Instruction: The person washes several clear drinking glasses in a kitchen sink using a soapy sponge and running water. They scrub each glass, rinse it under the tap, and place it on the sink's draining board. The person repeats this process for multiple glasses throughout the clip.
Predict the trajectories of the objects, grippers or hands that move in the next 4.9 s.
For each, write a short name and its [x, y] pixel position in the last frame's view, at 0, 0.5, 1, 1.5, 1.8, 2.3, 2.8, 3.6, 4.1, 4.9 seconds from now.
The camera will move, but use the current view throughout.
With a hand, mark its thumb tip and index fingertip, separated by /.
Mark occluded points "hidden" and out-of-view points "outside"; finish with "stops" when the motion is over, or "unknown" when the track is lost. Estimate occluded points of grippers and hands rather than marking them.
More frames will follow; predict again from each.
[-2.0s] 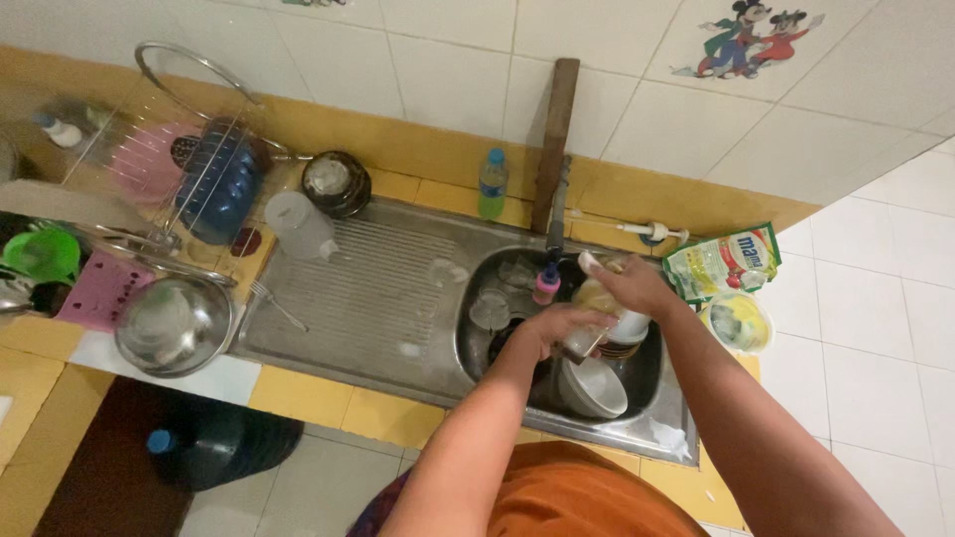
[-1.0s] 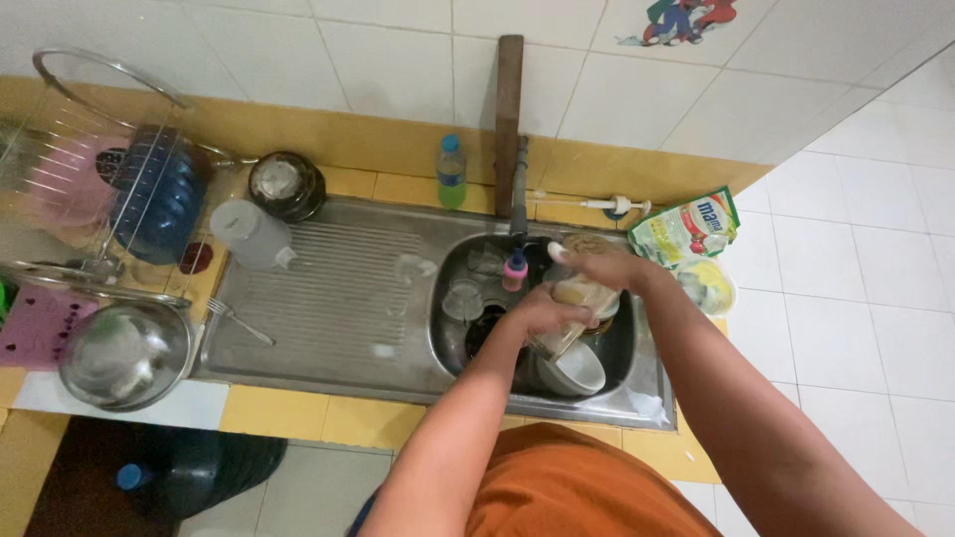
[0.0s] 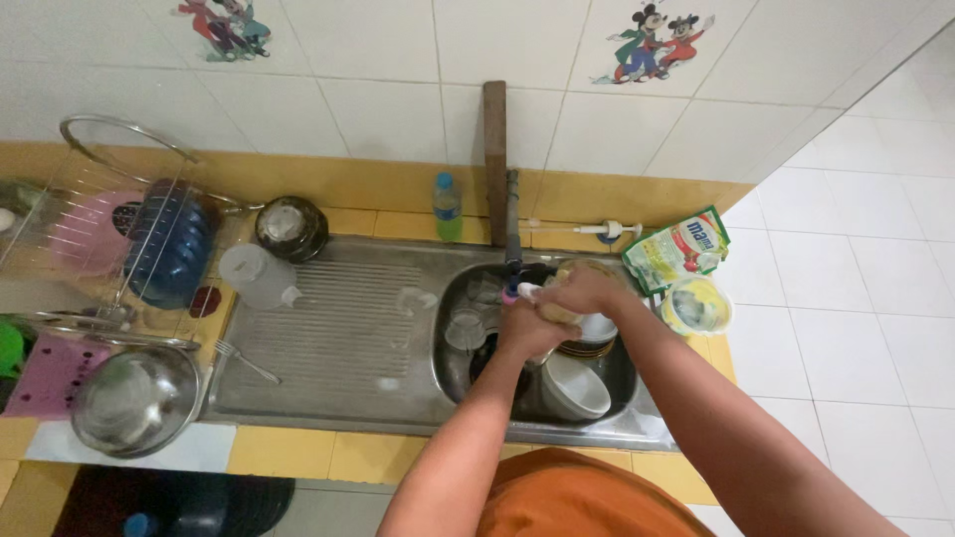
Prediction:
clear drinking glass: [546, 319] [534, 308] [548, 295] [548, 290] [561, 308] [556, 302] [550, 286] [553, 294] [557, 283] [549, 291]
yellow sponge: [555, 303] [619, 259] [580, 269] [568, 272] [585, 264] [581, 261] [579, 259] [577, 251] [584, 269] [557, 262]
left hand: [581, 335]/[556, 307] [556, 297]/[553, 289] [555, 273]/[541, 274] [545, 250]/[542, 264] [554, 258]/[510, 282] [550, 261]/[533, 275] [515, 250]/[541, 247] [542, 252]/[564, 266] [527, 245]/[562, 245] [520, 246]/[553, 265]
right hand: [533, 293]/[569, 289] [598, 253]/[609, 257] [580, 275]/[590, 268] [568, 287]/[580, 255] [583, 278]/[588, 249] [583, 261]/[586, 241] [576, 274]/[589, 245] [571, 262]/[578, 229] [588, 254]/[581, 232] [550, 276]/[548, 249]

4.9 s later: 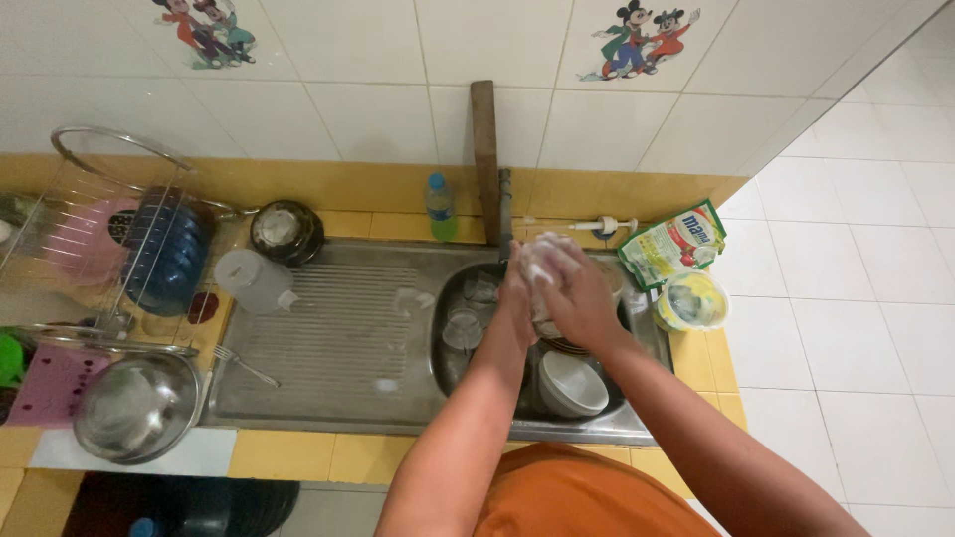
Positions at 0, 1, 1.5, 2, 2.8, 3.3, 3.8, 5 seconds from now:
clear drinking glass: [543, 289] [564, 286] [564, 288] [567, 297] [546, 240] [562, 253] [566, 282] [571, 287]
yellow sponge: [546, 261] [619, 241] [575, 254] [601, 264] [585, 292] [588, 314] [587, 273] [551, 246]
left hand: [512, 246]/[547, 263] [545, 237]/[578, 259] [539, 238]/[552, 260] [562, 244]/[575, 245] [557, 213]/[527, 204] [594, 238]/[574, 218] [550, 236]/[562, 241] [537, 238]/[577, 234]
right hand: [540, 276]/[537, 249] [645, 220]/[624, 214] [569, 260]/[566, 242] [610, 229]/[595, 231] [597, 247]/[561, 250] [587, 268]/[567, 276] [590, 247]/[591, 240] [555, 255]/[563, 227]

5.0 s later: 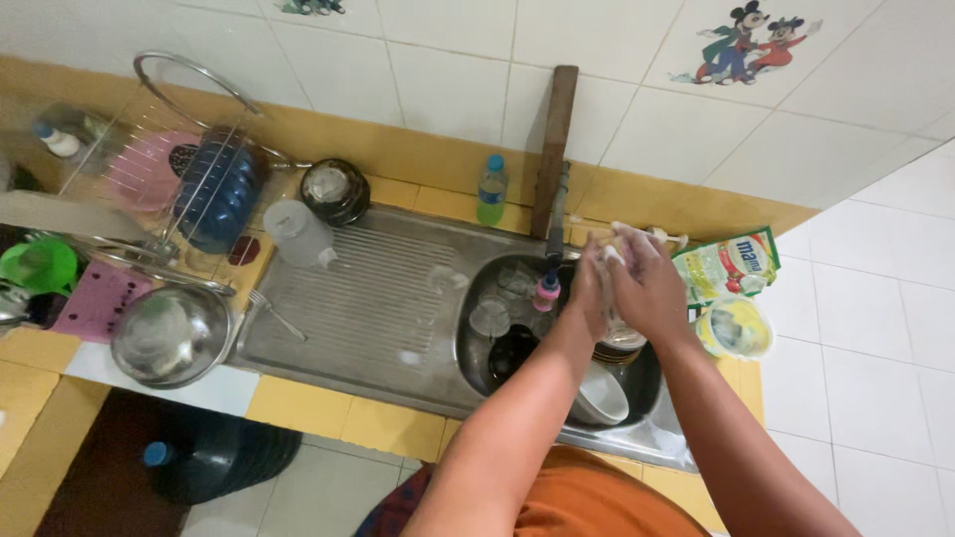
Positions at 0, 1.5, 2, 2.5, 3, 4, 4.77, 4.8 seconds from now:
clear drinking glass: [615, 292] [623, 306] [624, 313] [610, 318] [592, 281] [592, 284] [605, 298] [608, 297]
yellow sponge: [609, 246] [648, 226] [637, 284] [619, 296] [650, 243] [620, 269] [624, 263] [627, 262]
left hand: [588, 238]/[628, 241] [648, 311]/[648, 286] [646, 327]/[645, 290] [627, 333]/[619, 289] [613, 247]/[601, 258] [548, 242]/[546, 278] [603, 247]/[618, 255] [607, 246]/[622, 254]
right hand: [613, 256]/[623, 229] [649, 230]/[655, 215] [617, 232]/[637, 265] [606, 287]/[613, 284] [671, 223]/[658, 222] [585, 282]/[622, 255] [604, 269]/[628, 247] [608, 269]/[628, 245]

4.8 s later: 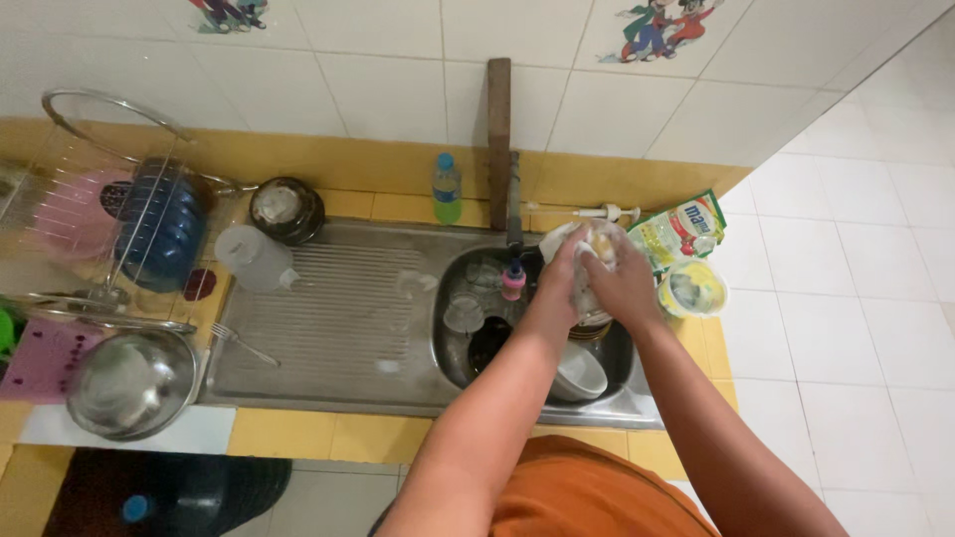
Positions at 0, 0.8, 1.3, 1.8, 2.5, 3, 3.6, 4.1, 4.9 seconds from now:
clear drinking glass: [586, 277] [605, 295] [586, 286] [583, 288] [576, 272] [584, 278] [587, 287] [586, 277] [586, 226]
yellow sponge: [601, 243] [610, 247] [595, 244] [578, 246] [575, 250] [601, 233] [588, 233] [610, 233] [617, 279]
left hand: [580, 229]/[595, 233] [583, 241]/[613, 243] [551, 231]/[584, 242] [559, 224]/[591, 234] [555, 217]/[588, 222] [551, 229]/[591, 234] [552, 236]/[587, 247] [568, 216]/[607, 228] [605, 198]/[589, 184]
right hand: [584, 252]/[600, 225] [606, 248]/[607, 231] [595, 240]/[594, 213] [561, 250]/[578, 217] [561, 264]/[571, 228] [592, 236]/[589, 226] [570, 239]/[577, 211] [593, 230]/[590, 221] [633, 241]/[599, 236]

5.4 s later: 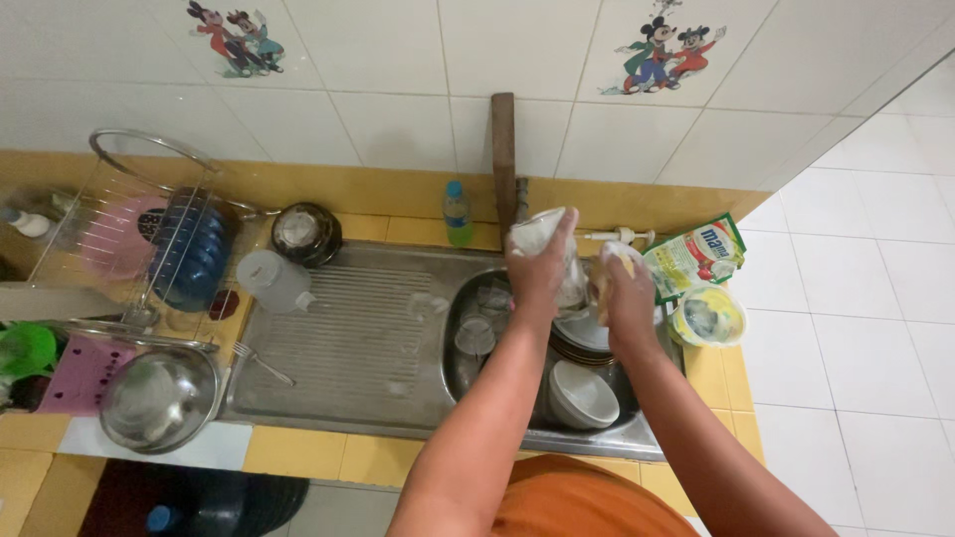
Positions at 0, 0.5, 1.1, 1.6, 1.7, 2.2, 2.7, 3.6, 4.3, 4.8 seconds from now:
clear drinking glass: [552, 261] [579, 287] [572, 301] [652, 320] [665, 320] [660, 294] [648, 297] [477, 341] [433, 288] [431, 289]
yellow sponge: [612, 274] [608, 258] [575, 264] [699, 290] [712, 290] [703, 297] [704, 306] [707, 322] stops
left hand: [568, 218]/[538, 224] [562, 230]/[597, 245] [568, 247]/[599, 261] [683, 285]/[670, 300] [697, 295]/[674, 306] [686, 297]/[663, 278] [676, 312]/[661, 282] [471, 347]/[457, 348] [438, 297]/[429, 305] [432, 301]/[425, 305]
right hand: [611, 260]/[605, 251] [593, 263]/[608, 233] [549, 292]/[561, 247] [690, 290]/[701, 281] [705, 292]/[710, 295] [695, 295]/[709, 301] [661, 288]/[655, 312] [505, 351]/[503, 343] [452, 297]/[466, 298] [497, 313]/[498, 312]

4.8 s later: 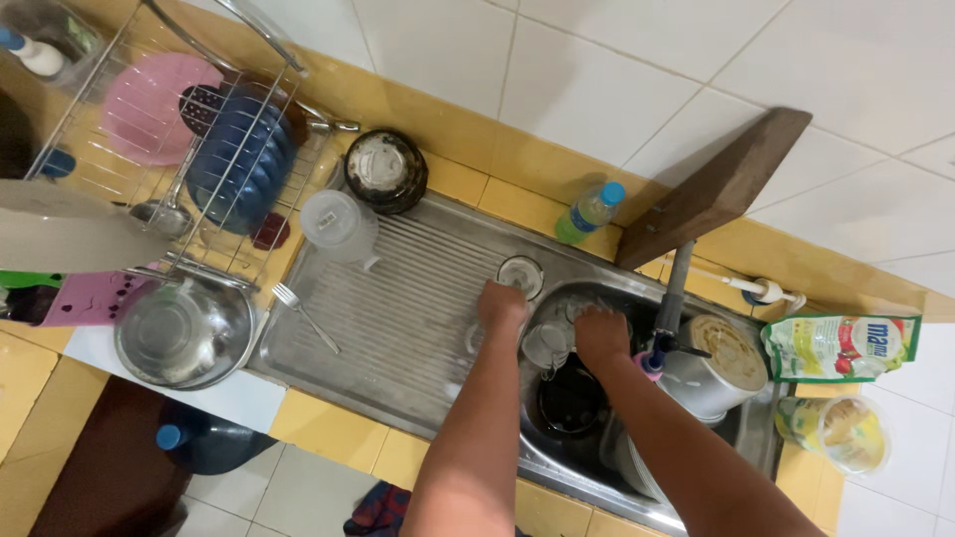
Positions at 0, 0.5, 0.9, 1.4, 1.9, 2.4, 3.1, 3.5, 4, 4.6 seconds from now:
clear drinking glass: [582, 313] [586, 318] [586, 326] [579, 325] [585, 357] [687, 471] [701, 461] [784, 450] [816, 449] [824, 461]
left hand: [512, 290]/[499, 289] [506, 307]/[479, 321] [557, 364]/[544, 367] [559, 373]/[550, 356] [596, 392]/[545, 348] [694, 483]/[665, 423] [715, 441]/[707, 438] [768, 459]/[718, 432] [809, 462]/[749, 410] [812, 475]/[765, 415]
right hand: [587, 330]/[586, 327] [582, 331]/[582, 332] [583, 332]/[582, 334] [575, 340]/[574, 340] [597, 368]/[584, 356] [695, 452]/[684, 433] [811, 461]/[810, 447] [858, 439]/[869, 413] [850, 435]/[841, 408] [878, 456]/[902, 447]

